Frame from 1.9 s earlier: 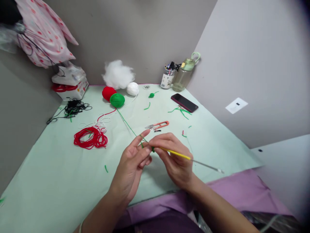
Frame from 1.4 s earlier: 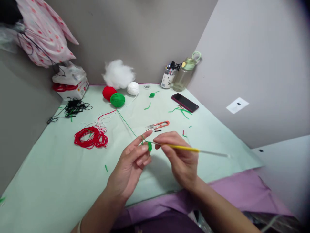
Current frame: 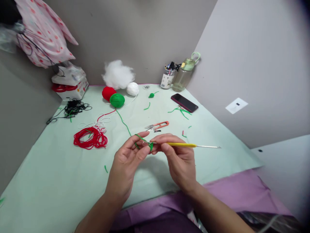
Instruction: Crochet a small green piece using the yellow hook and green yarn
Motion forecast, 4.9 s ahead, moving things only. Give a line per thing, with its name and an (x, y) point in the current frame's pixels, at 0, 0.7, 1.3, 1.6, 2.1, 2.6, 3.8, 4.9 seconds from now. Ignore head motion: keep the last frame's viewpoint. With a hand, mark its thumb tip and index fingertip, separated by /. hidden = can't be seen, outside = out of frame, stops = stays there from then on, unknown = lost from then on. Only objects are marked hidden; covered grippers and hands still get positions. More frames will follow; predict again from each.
yellow-handled crochet hook: (182, 145) (173, 137) (170, 134) (170, 135) (174, 137) (167, 181) (184, 143) (169, 134)
left hand: (147, 143)/(147, 133) (150, 146)/(145, 136) (149, 145)/(144, 132) (146, 143)/(144, 133) (148, 143)/(144, 133) (148, 145)/(143, 132) (149, 145)/(146, 131) (152, 144)/(145, 144)
right hand: (163, 142)/(157, 143) (161, 138)/(156, 138) (161, 134)/(155, 136) (160, 135)/(155, 137) (161, 137)/(156, 139) (153, 157)/(143, 155) (163, 146)/(153, 147) (153, 140)/(148, 141)

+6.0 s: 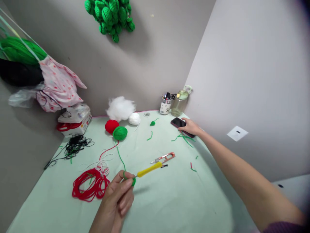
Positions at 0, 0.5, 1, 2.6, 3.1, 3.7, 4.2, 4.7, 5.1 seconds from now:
yellow-handled crochet hook: (150, 170) (153, 173) (157, 176) (143, 170) (140, 170) (136, 171) (164, 178) (165, 160) (172, 193)
small green crochet piece on working yarn: (133, 182) (137, 183) (140, 185) (128, 182) (124, 180) (120, 178) (134, 185) (141, 169) (142, 167)
black smartphone in red case: (182, 127) (186, 110) stops
right hand: (179, 124)/(181, 119) (181, 112)/(193, 105) (167, 122)/(168, 117) (149, 154)/(146, 158) (152, 153)/(147, 155) (144, 176)/(140, 163) (145, 182)/(139, 179) (149, 163)/(142, 161) (149, 177)/(138, 171)

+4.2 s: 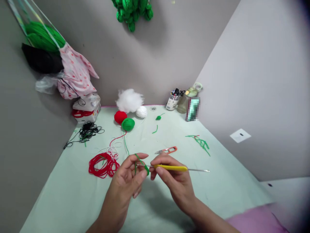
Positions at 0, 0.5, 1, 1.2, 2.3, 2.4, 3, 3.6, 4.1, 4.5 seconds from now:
yellow-handled crochet hook: (172, 168) (174, 154) (178, 179) (181, 164) (178, 144) (183, 156) (177, 154) (175, 148) (176, 146) (178, 149)
small green crochet piece on working yarn: (147, 170) (152, 159) (152, 157) (151, 156) (155, 157) (154, 156) stops
left hand: (148, 166)/(146, 157) (153, 156)/(147, 141) (152, 153)/(147, 142) (153, 153)/(151, 146) (157, 152)/(156, 145) (156, 151)/(154, 143) (158, 153)/(154, 147) (156, 153)/(154, 146) (153, 152)/(150, 146) (154, 153)/(149, 146)
right hand: (156, 169)/(151, 166) (159, 155)/(154, 152) (158, 165)/(149, 160) (164, 159)/(155, 155) (170, 148)/(162, 153) (166, 155)/(158, 156) (162, 154)/(155, 152) (163, 149)/(157, 148) (167, 147)/(161, 149) (168, 151)/(160, 150)

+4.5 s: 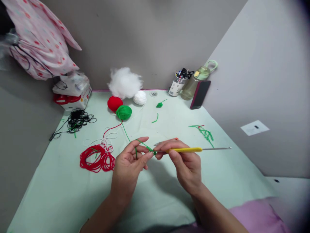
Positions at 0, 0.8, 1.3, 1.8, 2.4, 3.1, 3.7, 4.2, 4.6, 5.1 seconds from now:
yellow-handled crochet hook: (186, 150) (183, 150) (181, 159) (178, 157) (180, 157) (176, 145) (178, 146) (181, 162) (180, 172) (176, 150)
small green crochet piece on working yarn: (154, 153) (151, 151) (149, 151) (148, 151) (148, 151) (148, 152) (149, 152) (149, 155) (150, 154) (152, 153)
left hand: (153, 150)/(147, 140) (150, 151)/(146, 140) (147, 152)/(146, 146) (147, 153)/(147, 144) (146, 153)/(146, 152) (144, 152)/(149, 146) (144, 151)/(144, 141) (146, 149)/(143, 140) (150, 153)/(145, 141) (150, 153)/(147, 141)
right hand: (171, 151)/(161, 150) (168, 150)/(159, 150) (162, 156)/(154, 156) (161, 154)/(153, 158) (162, 154)/(154, 156) (164, 146)/(157, 149) (164, 148)/(157, 149) (161, 157)/(152, 158) (160, 159)/(152, 157) (161, 150)/(155, 150)

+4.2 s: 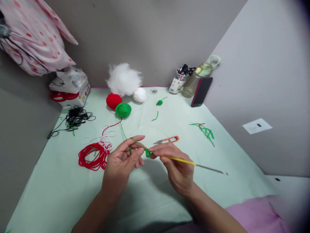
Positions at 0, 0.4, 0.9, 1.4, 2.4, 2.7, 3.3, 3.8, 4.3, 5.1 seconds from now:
yellow-handled crochet hook: (181, 161) (180, 172) (176, 149) (162, 184) (182, 150) (180, 156) (179, 144) (175, 175) (177, 153) (185, 151)
left hand: (145, 148)/(142, 138) (149, 152)/(144, 139) (149, 152)/(147, 139) (153, 152)/(149, 138) (149, 157)/(149, 144) (151, 155)/(150, 142) (153, 158)/(153, 142) (152, 152)/(149, 139) (154, 152)/(149, 137) (150, 151)/(148, 141)
right hand: (160, 156)/(151, 157) (159, 158)/(150, 156) (160, 149)/(154, 148) (152, 166)/(142, 164) (170, 152)/(162, 154) (162, 156)/(154, 157) (171, 146)/(163, 151) (159, 160)/(150, 156) (159, 153)/(152, 151) (169, 152)/(162, 152)

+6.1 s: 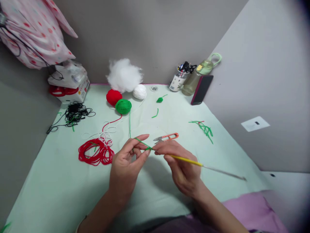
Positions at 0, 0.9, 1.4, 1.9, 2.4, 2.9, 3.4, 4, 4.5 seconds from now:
yellow-handled crochet hook: (185, 160) (184, 145) (188, 144) (182, 139) (180, 184) (189, 156) (185, 155) (184, 142) (165, 176)
right hand: (165, 155)/(154, 155) (167, 147)/(160, 149) (170, 145)/(163, 144) (172, 141)/(163, 144) (161, 163)/(151, 159) (168, 152)/(159, 149) (165, 152)/(157, 149) (172, 143)/(163, 145) (158, 159)/(148, 155)

